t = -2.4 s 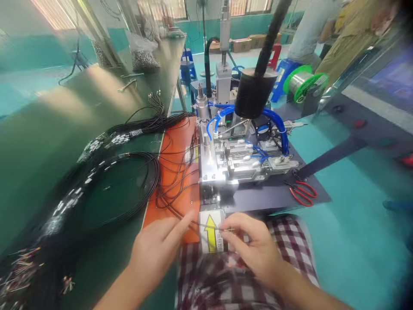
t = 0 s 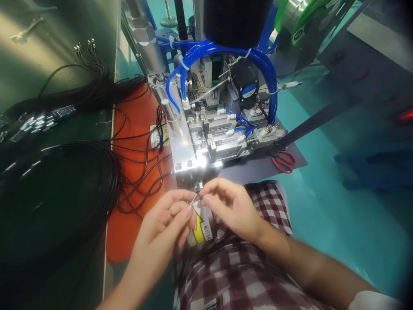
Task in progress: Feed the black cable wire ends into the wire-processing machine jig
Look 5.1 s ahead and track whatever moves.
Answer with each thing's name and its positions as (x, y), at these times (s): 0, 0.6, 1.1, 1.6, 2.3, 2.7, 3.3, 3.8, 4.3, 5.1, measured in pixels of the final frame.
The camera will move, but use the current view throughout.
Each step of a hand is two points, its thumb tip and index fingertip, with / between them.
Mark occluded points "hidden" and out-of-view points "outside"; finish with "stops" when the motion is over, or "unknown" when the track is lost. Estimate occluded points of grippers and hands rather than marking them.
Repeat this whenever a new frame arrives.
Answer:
left hand: (195, 204)/(194, 200) (196, 205)/(194, 197) (192, 206)/(190, 199) (194, 207)/(190, 202) (194, 202)/(189, 213) (196, 208)/(189, 222) (197, 204)/(191, 211) (194, 202)/(190, 207) (193, 202)/(190, 207) (205, 202)/(198, 213)
right hand: (202, 200)/(201, 200) (202, 207)/(200, 211) (198, 210)/(200, 218) (196, 205)/(201, 209) (196, 202)/(198, 204) (192, 205)/(200, 209) (193, 206)/(202, 206) (188, 207)/(202, 206) (189, 205)/(200, 206) (200, 200)/(211, 208)

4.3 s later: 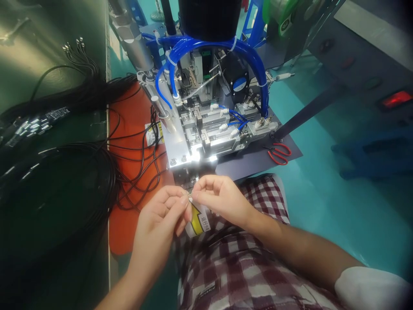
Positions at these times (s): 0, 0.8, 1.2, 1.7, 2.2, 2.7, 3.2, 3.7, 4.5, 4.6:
thin black cable with stripped wire ends: (188, 197) (192, 193) (196, 184) (194, 186) (194, 190) (192, 192) (191, 190) (189, 189) (193, 192) (195, 193)
left hand: (188, 195)/(186, 200) (200, 194)/(194, 205) (197, 187)/(196, 189) (194, 189)/(195, 193) (200, 195)/(197, 197) (198, 191)/(192, 200) (192, 188)/(188, 198) (191, 187)/(188, 196) (197, 189)/(193, 198) (199, 190)/(194, 199)
right hand: (185, 198)/(196, 199) (195, 193)/(206, 200) (203, 174)/(210, 185) (200, 183)/(205, 187) (201, 190)/(199, 192) (196, 190)/(199, 193) (192, 191)/(196, 193) (193, 190)/(196, 191) (195, 193)/(199, 193) (198, 192)/(202, 194)

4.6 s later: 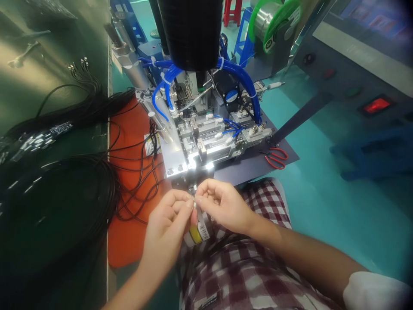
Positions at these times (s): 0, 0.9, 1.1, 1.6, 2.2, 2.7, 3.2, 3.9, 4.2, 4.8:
thin black cable with stripped wire ends: (192, 201) (192, 201) (192, 200) (192, 199) (192, 189) stops
left hand: (195, 198)/(192, 207) (194, 198)/(191, 209) (192, 198)/(190, 211) (199, 200)/(194, 208) (183, 198)/(192, 192) stops
right hand: (195, 200)/(200, 202) (192, 200)/(199, 202) (197, 191)/(202, 200) (195, 199)/(203, 205) (196, 183)/(205, 190) (196, 183)/(203, 190) (198, 183)/(203, 190) stops

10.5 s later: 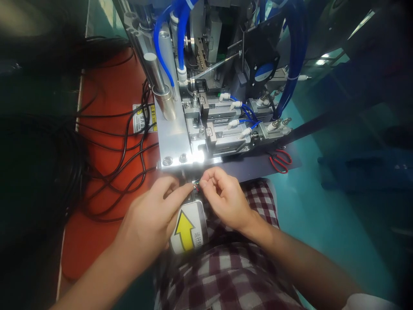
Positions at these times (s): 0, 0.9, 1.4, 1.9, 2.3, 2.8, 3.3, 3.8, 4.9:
left hand: (177, 196)/(189, 186) (175, 197)/(190, 187) (178, 197)/(189, 187) (178, 196)/(189, 187) (180, 196)/(189, 186) (177, 196)/(190, 188) (177, 198)/(189, 187) (172, 196)/(186, 189) (167, 195)/(185, 188)
right hand: (203, 182)/(204, 188) (199, 182)/(202, 187) (196, 190)/(201, 191) (202, 187)/(201, 192) (203, 184)/(203, 190) (201, 181)/(202, 188) (200, 177)/(203, 187) stops

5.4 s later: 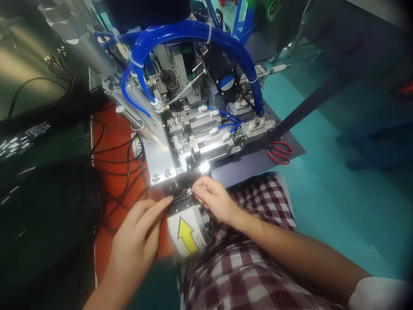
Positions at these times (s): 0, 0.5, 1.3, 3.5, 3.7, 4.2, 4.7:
thin black cable with stripped wire ends: (176, 197) (168, 203) (169, 203) hidden hidden hidden hidden
thin black cable with stripped wire ends: hidden hidden hidden (60, 258) (64, 269) (128, 244) (126, 270)
left hand: (160, 215)/(171, 204) (142, 221)/(157, 210) (147, 227)/(155, 205) (64, 286)/(106, 248) outside/(91, 302) (93, 263)/(117, 247) (188, 262)/(207, 245)

